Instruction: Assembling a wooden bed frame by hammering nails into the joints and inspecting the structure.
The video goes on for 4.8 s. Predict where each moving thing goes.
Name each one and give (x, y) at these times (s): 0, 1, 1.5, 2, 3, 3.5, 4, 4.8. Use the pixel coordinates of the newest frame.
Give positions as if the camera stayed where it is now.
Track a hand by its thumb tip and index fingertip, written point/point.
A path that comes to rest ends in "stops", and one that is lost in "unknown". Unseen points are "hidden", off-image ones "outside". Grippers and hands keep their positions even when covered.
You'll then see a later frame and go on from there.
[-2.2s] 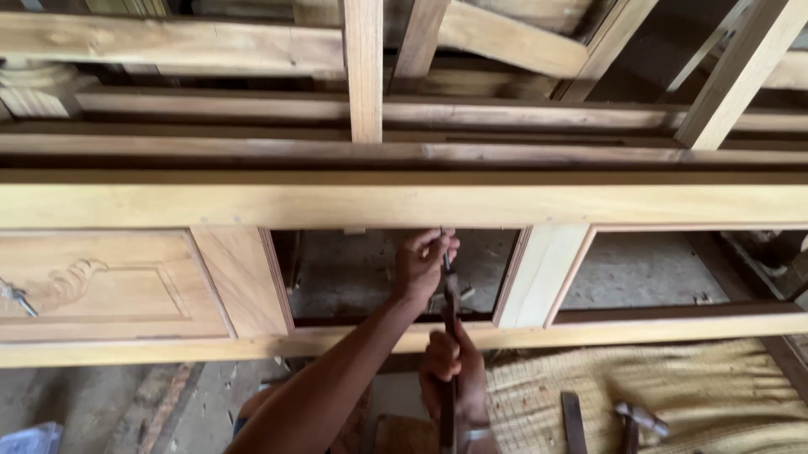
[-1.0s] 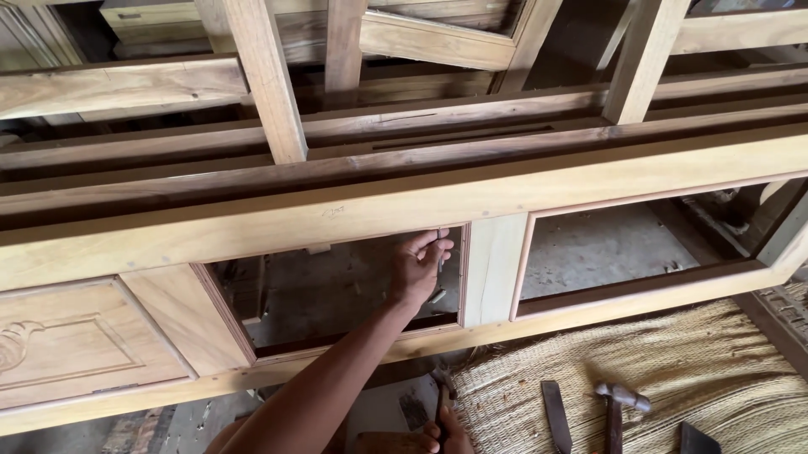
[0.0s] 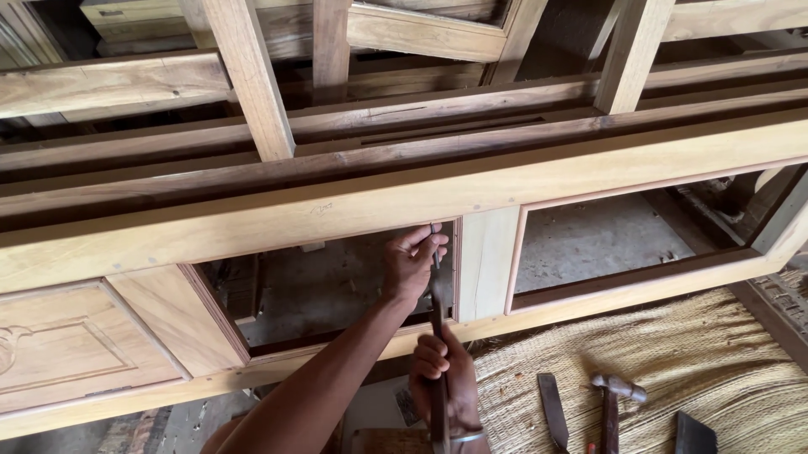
ball-peen hammer with dark wooden handle: (439, 356) (433, 372) (430, 377) (431, 357) (432, 362) (436, 344) (445, 382) (441, 372)
right hand: (448, 327)/(443, 340) (448, 337)/(439, 338) (442, 350)/(438, 360) (444, 315)/(438, 335) (444, 326)/(435, 336) (450, 312)/(441, 335) (455, 353)/(450, 367) (452, 340)/(446, 353)

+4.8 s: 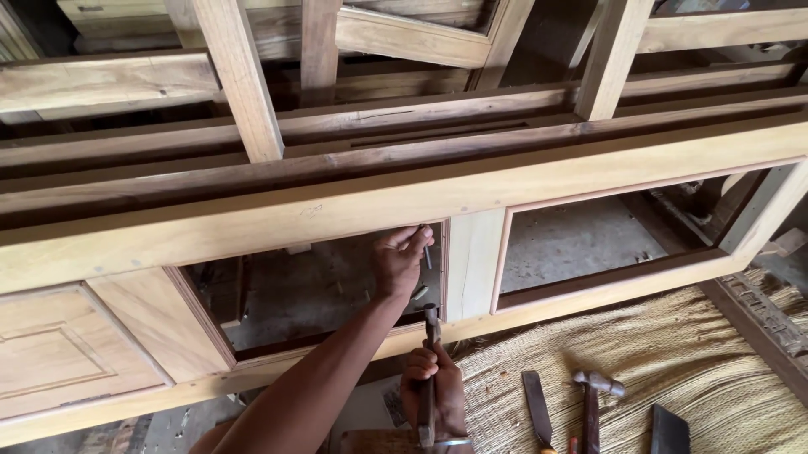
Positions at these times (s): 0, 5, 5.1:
ball-peen hammer with dark wooden handle: (428, 372) hidden (415, 328)
thin metal nail punch: (425, 247) (417, 271) (411, 272)
left hand: (429, 231)/(429, 226) (437, 265)/(434, 249) (427, 272)/(427, 258)

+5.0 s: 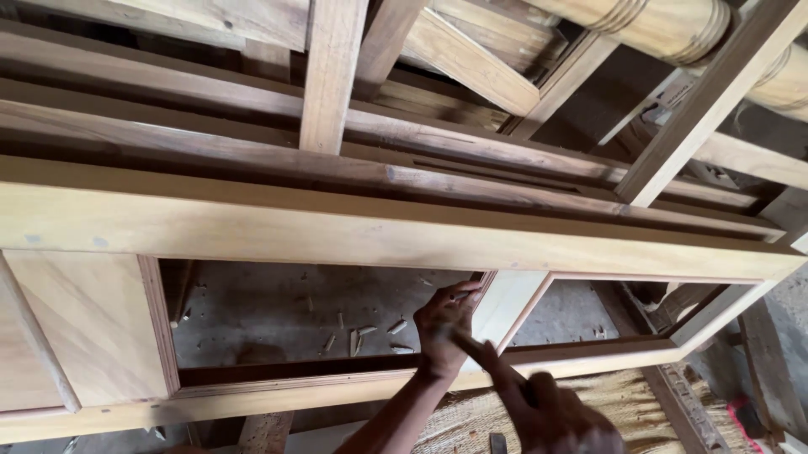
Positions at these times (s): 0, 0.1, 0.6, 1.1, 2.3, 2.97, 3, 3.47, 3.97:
ball-peen hammer with dark wooden handle: hidden (484, 373) (476, 388) (482, 381) (473, 377) (487, 358) (486, 358) (492, 356) (447, 391)
thin metal nail punch: (454, 300) (459, 302) (458, 304) (457, 312) (461, 310) (459, 310) (458, 310) (458, 308) (366, 399)
left hand: (480, 299)/(480, 281) (479, 307)/(480, 291) (472, 304)/(469, 300) (470, 310)/(464, 328) (476, 327)/(471, 304) (472, 312)/(474, 308) (472, 311)/(474, 307) (473, 311)/(474, 308) (387, 403)/(391, 396)

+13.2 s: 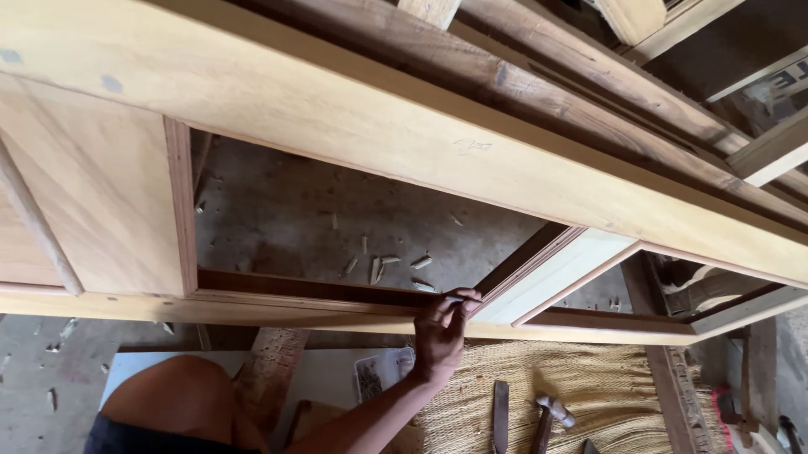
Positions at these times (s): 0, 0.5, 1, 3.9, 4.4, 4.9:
thin metal nail punch: (453, 299) (467, 306) (464, 301) (466, 320) (458, 322) hidden
left hand: (467, 299)/(476, 294) (478, 301)/(489, 298) (474, 300)/(475, 310) (479, 326)/(447, 312) (471, 322)/(479, 318) (533, 387)/(544, 371)

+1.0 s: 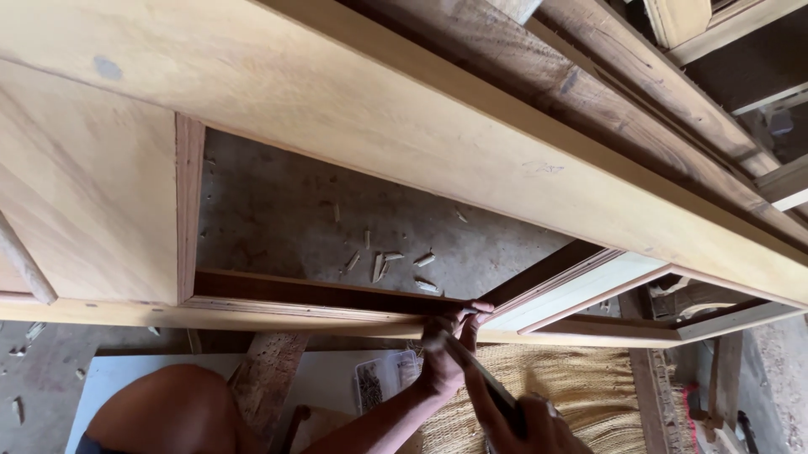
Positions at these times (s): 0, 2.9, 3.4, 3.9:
thin metal nail punch: (468, 310) (468, 329) (460, 331) hidden
left hand: (478, 310)/(479, 321) (479, 335)/(449, 321) (473, 332)/(482, 328) (533, 401)/(544, 384)

